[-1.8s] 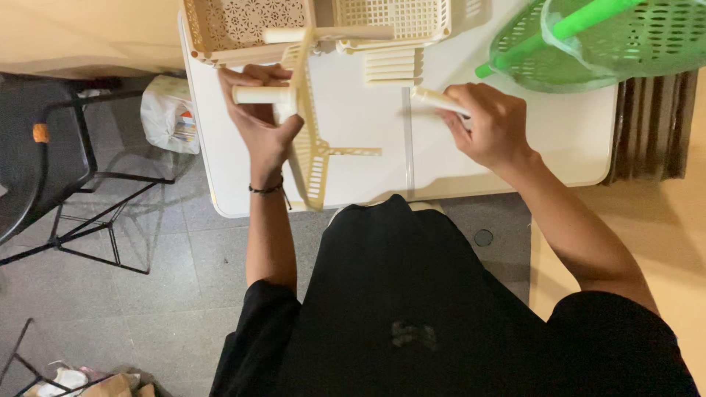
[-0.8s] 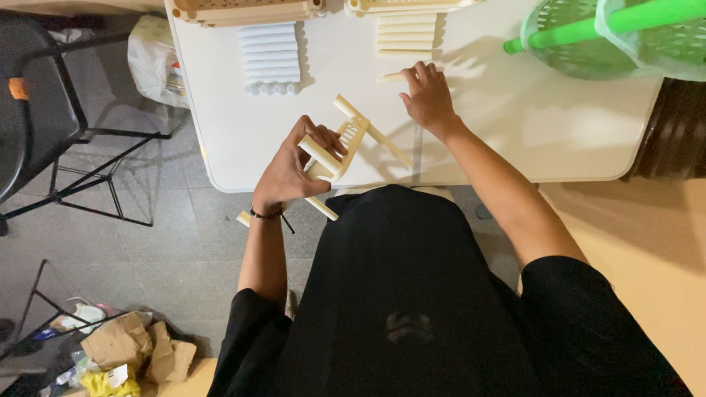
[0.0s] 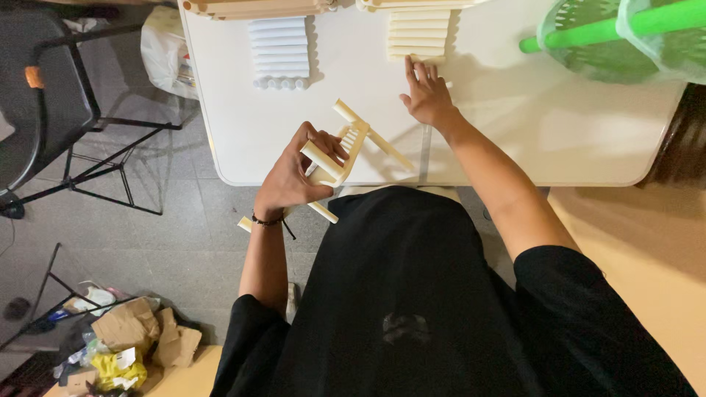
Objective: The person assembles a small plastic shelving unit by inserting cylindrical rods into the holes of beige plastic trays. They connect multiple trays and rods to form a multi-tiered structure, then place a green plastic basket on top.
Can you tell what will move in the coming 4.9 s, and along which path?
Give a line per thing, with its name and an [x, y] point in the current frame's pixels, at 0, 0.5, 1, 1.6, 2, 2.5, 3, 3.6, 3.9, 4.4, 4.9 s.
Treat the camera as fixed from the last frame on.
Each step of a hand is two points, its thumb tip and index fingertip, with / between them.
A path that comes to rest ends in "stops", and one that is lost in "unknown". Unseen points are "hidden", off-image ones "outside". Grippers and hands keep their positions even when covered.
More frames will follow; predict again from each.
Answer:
beige perforated plastic tray: [333, 163] [334, 163] [326, 150] [349, 151] [377, 136] [389, 161] [379, 172] [376, 171] [373, 179] [376, 178] [371, 151]
long cream plastic rod: [416, 58] [415, 59] [418, 88] stops
long cream plastic rod: [390, 150] [393, 151] [385, 123] [428, 85] [443, 138] [448, 154] [450, 169] [445, 164] [448, 168] [436, 166] [436, 163]
long cream plastic rod: [322, 211] [322, 211] [327, 198] [371, 131] [426, 47] [452, 88] [444, 93] [438, 92] [444, 110] [455, 114] [449, 67]
short cream plastic leg: [321, 158] [323, 158] [321, 147] [337, 196] [362, 218] [359, 230] [356, 241] [350, 240] [345, 246] [338, 243] [346, 228]
left hand: [332, 186]/[324, 152] [333, 187]/[328, 152] [338, 171]/[323, 141] [331, 255]/[343, 180] [405, 182]/[357, 90] [410, 173]/[396, 151] [408, 182]/[412, 158] [400, 173]/[406, 147] [398, 174]/[404, 150] [392, 177]/[397, 152] [388, 166]/[393, 147]
right hand: [401, 97]/[408, 55] [402, 99]/[403, 58] [395, 90]/[407, 51] [414, 78]/[440, 106] [426, 152]/[444, 147] [434, 164]/[465, 174] [425, 158]/[452, 194] [432, 177]/[463, 172] [450, 150]/[461, 193] [450, 172]/[447, 192] [452, 156]/[438, 188]

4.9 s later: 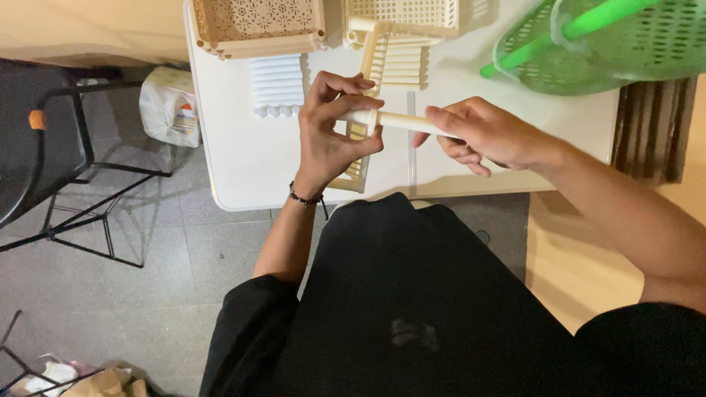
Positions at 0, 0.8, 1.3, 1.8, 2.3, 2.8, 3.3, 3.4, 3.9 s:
beige perforated plastic tray: [362, 110] [361, 115] [322, 102] [272, 74] [280, 76] [288, 79] [289, 78] [289, 79] [321, 90]
long cream plastic rod: [417, 124] [436, 110] [438, 86] [408, 94] [392, 94] stops
long cream plastic rod: [419, 32] [425, 43] [366, 26] hidden hidden hidden hidden hidden hidden
short cream plastic leg: [343, 184] [338, 184] [308, 179] [283, 169] [284, 170] [286, 175] [287, 173] [287, 173] hidden
left hand: [377, 126]/[380, 103] [376, 131]/[380, 106] [303, 105]/[289, 84] [184, 131]/[182, 97] [187, 120]/[192, 86] [190, 119]/[182, 94] [191, 120]/[184, 94] [192, 121]/[185, 95] [222, 108]/[224, 84]
right hand: [429, 116]/[421, 150] [427, 134]/[440, 116] [437, 107]/[447, 100] [412, 116]/[411, 108] [389, 134]/[392, 120] [388, 132]/[387, 114] [391, 128]/[394, 112] [393, 126]/[399, 114] [430, 50]/[393, 62]

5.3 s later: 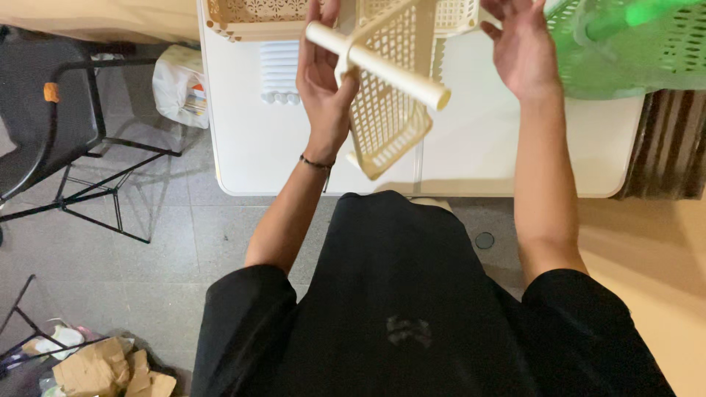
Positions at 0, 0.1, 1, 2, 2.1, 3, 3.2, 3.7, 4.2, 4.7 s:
beige perforated plastic tray: [392, 83] [375, 68] [377, 110] [380, 89] [373, 86] [373, 80] [372, 87] [367, 95] [363, 98] [366, 104]
long cream plastic rod: [403, 79] [406, 109] [425, 125] [426, 115] [426, 114] [424, 119] [425, 121] [422, 120] [419, 113] [422, 114]
short cream plastic leg: hidden hidden [357, 43] [362, 15] [362, 14] [357, 7] [357, 13] [355, 19] [352, 22] [361, 29]
left hand: [363, 62]/[320, 0] [356, 85]/[298, 33] [385, 146]/[393, 115] [386, 122]/[357, 104] [385, 125]/[353, 108] [383, 125]/[349, 109] [381, 125]/[351, 107] [375, 122]/[348, 102] [375, 119]/[350, 97] [372, 122]/[347, 96]
right hand: [537, 16]/outside outside [420, 128]/[429, 153] [415, 128]/[443, 115] [420, 129]/[448, 123] [406, 134]/[443, 131] [413, 127]/[434, 140] [421, 112]/[426, 129] [420, 109]/[433, 122] [428, 120]/[434, 105]

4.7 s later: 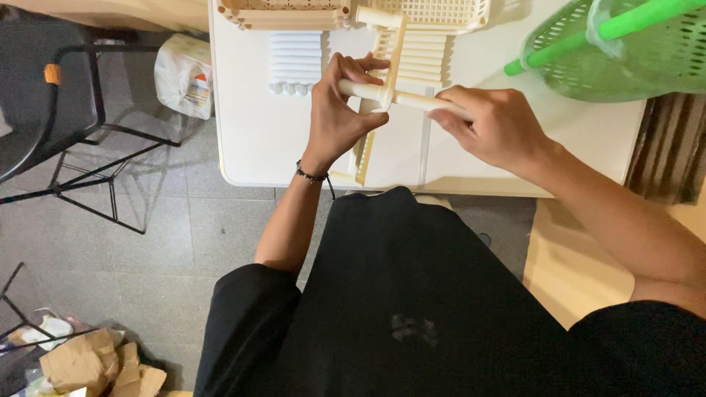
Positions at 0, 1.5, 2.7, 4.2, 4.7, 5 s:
beige perforated plastic tray: [378, 94] [347, 126] [358, 115] [341, 103] [364, 99] [387, 77]
long cream plastic rod: [434, 105] [431, 90] [422, 88] [414, 93] stops
short cream plastic leg: [376, 17] [377, 80] [367, 73] [301, 33] [300, 43] hidden
left hand: [383, 112]/[360, 84] [360, 167]/[368, 126] [360, 160]/[360, 132] [331, 106]/[294, 97] [334, 95]/[303, 97] [326, 111]/[283, 91]
right hand: [439, 111]/[445, 96] [432, 101]/[438, 92] [419, 115]/[421, 98] [425, 116]/[421, 118] [418, 131]/[400, 134] [447, 124]/[444, 106]

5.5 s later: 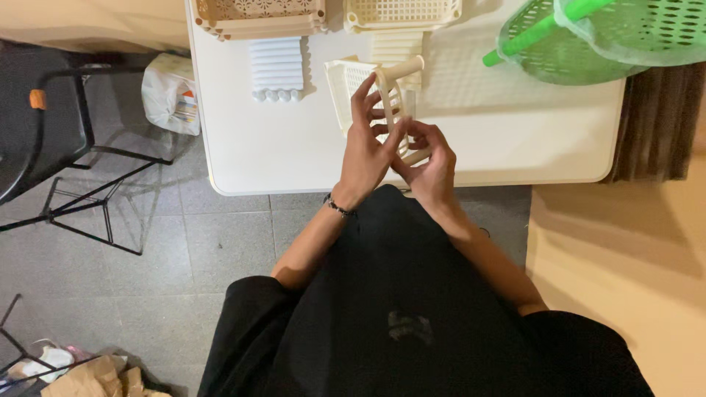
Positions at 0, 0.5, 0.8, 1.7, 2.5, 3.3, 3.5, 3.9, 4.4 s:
beige perforated plastic tray: [370, 105] [394, 151] [398, 160] [391, 159] [383, 155] [373, 155] [374, 156] [372, 156] [336, 142]
short cream plastic leg: [405, 68] [414, 109] [426, 119] [424, 119] [417, 115] [404, 115] [405, 116] [409, 119] [457, 102]
left hand: [402, 121]/[370, 77] [396, 133]/[389, 106] [406, 138]/[401, 114] [403, 136]/[397, 112] [394, 133]/[388, 110] [381, 133]/[376, 110] [381, 133]/[376, 110] [383, 134]/[377, 110] [327, 115]/[322, 95]
right hand: [387, 151]/[406, 120] [446, 120]/[432, 126] [430, 124]/[426, 118] [426, 128]/[427, 111] [422, 123]/[425, 112] [403, 125]/[404, 107] [406, 126]/[407, 109] [409, 128]/[412, 111] [458, 109]/[451, 96]

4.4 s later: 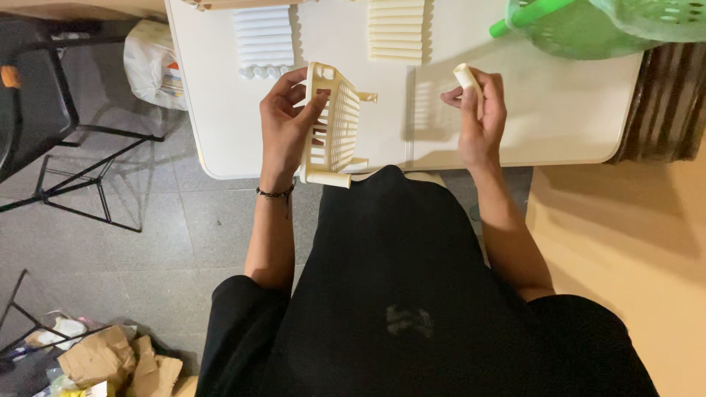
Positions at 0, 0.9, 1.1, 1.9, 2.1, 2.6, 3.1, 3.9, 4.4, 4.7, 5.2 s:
beige perforated plastic tray: [333, 124] [342, 121] [343, 119] [347, 119] [347, 120] [349, 115] [384, 95] [389, 130] [370, 117] [375, 113] [378, 115]
short cream plastic leg: [468, 81] [419, 69] [416, 70] [415, 69] [416, 69] [419, 67] [419, 67] hidden hidden hidden hidden
short cream plastic leg: [367, 97] [372, 90] [372, 86] [376, 86] [376, 85] [378, 68] [437, 12] [407, 65] [394, 77] [402, 82] [406, 89]
left hand: [323, 93]/[317, 70] [340, 95]/[334, 76] [342, 94]/[336, 75] [348, 96]/[341, 78] [348, 96]/[342, 77] [348, 96]/[339, 75] [355, 128]/[342, 104] [397, 121]/[363, 74] [386, 124]/[360, 78] [391, 128]/[366, 86] [392, 133]/[372, 88]
right hand: [467, 87]/[460, 71] [408, 77]/[418, 71] [406, 76]/[416, 71] [408, 75]/[417, 69] [408, 79]/[421, 67] [411, 97]/[418, 97] [437, 81]/[392, 85] [402, 71]/[384, 68] [437, 70]/[408, 70] [402, 84]/[406, 70] [414, 85]/[417, 76]

